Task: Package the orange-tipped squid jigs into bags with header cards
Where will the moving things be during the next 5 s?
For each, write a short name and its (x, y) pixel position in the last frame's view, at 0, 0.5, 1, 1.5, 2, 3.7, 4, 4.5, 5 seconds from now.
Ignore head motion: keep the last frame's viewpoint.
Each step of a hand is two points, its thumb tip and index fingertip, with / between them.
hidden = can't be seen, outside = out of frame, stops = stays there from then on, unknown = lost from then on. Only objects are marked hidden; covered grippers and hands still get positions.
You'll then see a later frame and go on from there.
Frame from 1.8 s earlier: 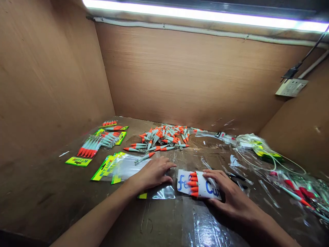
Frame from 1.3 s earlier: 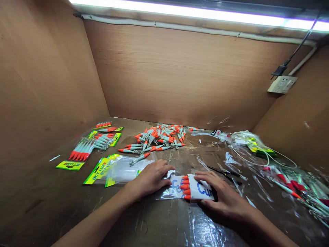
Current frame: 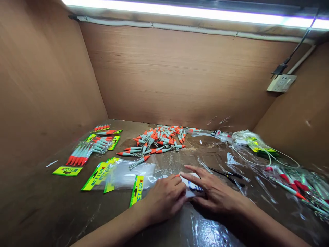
clear bag with yellow header card: (147, 189) (169, 188) (165, 187) (168, 158) (172, 171) (176, 201) (177, 196) (175, 197) (174, 198)
white cardboard sleeve with blue lettering: (190, 185) (187, 186) (187, 185) (169, 143) (155, 141) (177, 165) (180, 163) (180, 162) (184, 157)
bunch of orange-tipped squid jigs: (179, 178) (179, 186) (176, 187) (175, 180) (173, 171) (174, 197) (176, 193) stops
left hand: (185, 198)/(183, 196) (173, 208)/(178, 172) (184, 212)/(183, 171) (184, 167)/(180, 149) (160, 147)/(168, 131) unknown
right hand: (195, 201)/(183, 175) (198, 202)/(189, 183) (195, 201)/(186, 179) (189, 165)/(188, 122) (204, 142)/(201, 115) (176, 152)/(172, 143) (180, 146)/(176, 140) (179, 144)/(178, 138) (184, 140)/(182, 134)

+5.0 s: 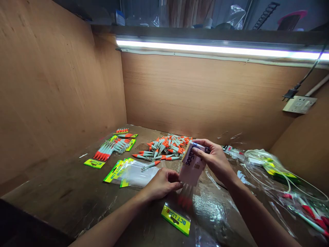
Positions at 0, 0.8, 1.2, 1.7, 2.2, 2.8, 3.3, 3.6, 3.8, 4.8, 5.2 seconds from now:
clear bag with yellow header card: (181, 202) (174, 199) (172, 201) (170, 206) (166, 211) (171, 210) (168, 208) (171, 207) stops
white cardboard sleeve with blue lettering: (193, 165) (210, 154) (217, 158) (218, 175) (230, 170) stops
bunch of orange-tipped squid jigs: (186, 196) (180, 192) (178, 193) (177, 200) (173, 207) (177, 205) (174, 205) (176, 207) stops
left hand: (184, 186)/(183, 184) (178, 183)/(174, 178) (178, 184)/(173, 179) (176, 190)/(174, 185) (178, 191)/(179, 182) (174, 227)/(182, 191) (169, 227)/(178, 206) (176, 220)/(175, 195) (172, 215)/(173, 198) stops
right hand: (194, 148)/(193, 143) (210, 151)/(208, 144) (227, 159)/(227, 152) (219, 184)/(211, 176) (196, 197)/(191, 190) (188, 194)/(187, 193) (189, 196)/(184, 194) (190, 197)/(184, 197) (193, 195)/(187, 192) (202, 187)/(208, 188) (203, 182)/(205, 183)

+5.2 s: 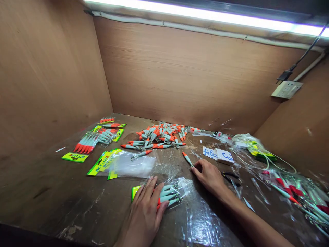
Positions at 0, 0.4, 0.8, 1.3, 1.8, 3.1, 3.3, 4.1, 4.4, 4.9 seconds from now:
clear bag with yellow header card: (163, 196) (163, 196) (163, 196) (163, 193) (163, 195) (164, 199) (163, 200) (163, 187) (181, 171) (181, 171)
bunch of orange-tipped squid jigs: (168, 196) (168, 196) (168, 196) (168, 194) (169, 196) (169, 196) (169, 197) (169, 179) (186, 162) (184, 164)
single orange-tipped squid jig: (189, 161) (188, 163) (187, 176) (169, 182) (167, 184) hidden hidden hidden hidden hidden
left hand: (164, 200)/(164, 185) (164, 202)/(164, 185) (164, 201)/(164, 184) (165, 202)/(165, 184) (165, 203)/(166, 185) (168, 179)/(169, 181) (169, 180)/(169, 181) (169, 162)/(168, 166) (182, 154)/(179, 153) (180, 156)/(177, 160)
right hand: (194, 168)/(196, 168) (199, 166)/(198, 164) (200, 176)/(198, 175) (181, 180)/(179, 178) (181, 181)/(177, 184) (181, 180)/(180, 181) (181, 181)/(180, 181) (189, 168)/(192, 154) (187, 171)/(181, 167) (196, 160)/(200, 150)

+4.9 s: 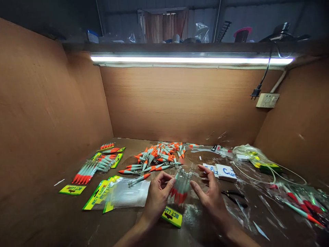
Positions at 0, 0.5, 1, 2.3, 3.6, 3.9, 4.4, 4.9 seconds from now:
clear bag with yellow header card: (178, 195) (180, 199) (180, 201) (182, 207) (186, 217) (186, 217) (182, 198) (181, 199)
bunch of orange-tipped squid jigs: (180, 187) (183, 190) (182, 193) (184, 197) (190, 207) (190, 207) (183, 193) (182, 193)
left hand: (175, 178)/(174, 182) (180, 184)/(179, 187) (180, 184)/(179, 187) (186, 193)/(181, 184) (190, 198)/(187, 197) (191, 200)/(184, 202) (183, 188)/(180, 188) (183, 187)/(182, 189)
right hand: (192, 181)/(196, 169) (191, 185)/(191, 185) (192, 187)/(192, 185) (190, 190)/(190, 193) (195, 187)/(193, 180) (195, 185)/(195, 175) (187, 191)/(187, 194) (187, 193)/(184, 196)

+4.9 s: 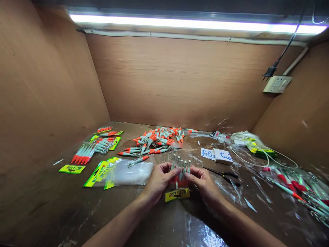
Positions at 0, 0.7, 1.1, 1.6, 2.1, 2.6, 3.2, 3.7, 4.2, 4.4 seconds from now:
clear bag with yellow header card: (179, 179) (181, 181) (180, 180) (183, 180) (183, 181) (184, 181) (183, 186) (184, 194) stops
bunch of orange-tipped squid jigs: (180, 174) (181, 177) (180, 175) (182, 176) (183, 177) (185, 177) (184, 180) (187, 187) stops
left hand: (181, 169)/(180, 170) (181, 168)/(177, 171) (181, 172)/(174, 171) (184, 172)/(181, 175) (184, 176)/(178, 177) (184, 173)/(181, 174) (183, 174)/(179, 176) (188, 182)/(181, 180) (188, 181)/(184, 182) (188, 181)/(184, 181)
right hand: (185, 174)/(182, 177) (185, 173)/(188, 179) (185, 173)/(185, 173) (182, 178)/(184, 176) (182, 179)/(182, 177) (182, 176)/(184, 178) (195, 166)/(198, 156) (192, 170)/(189, 171) (193, 166)/(190, 166) (192, 167)/(188, 165)

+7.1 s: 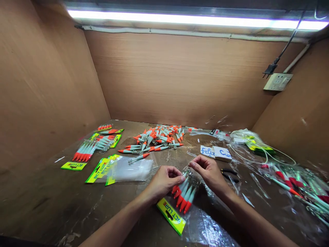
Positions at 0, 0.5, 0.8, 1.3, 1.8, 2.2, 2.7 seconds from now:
right hand: (191, 162)/(192, 167) (190, 164)/(191, 169) (192, 170)/(189, 168) (192, 168)/(191, 170) (190, 168)/(191, 172) (190, 167)/(190, 171) (191, 165)/(191, 167)

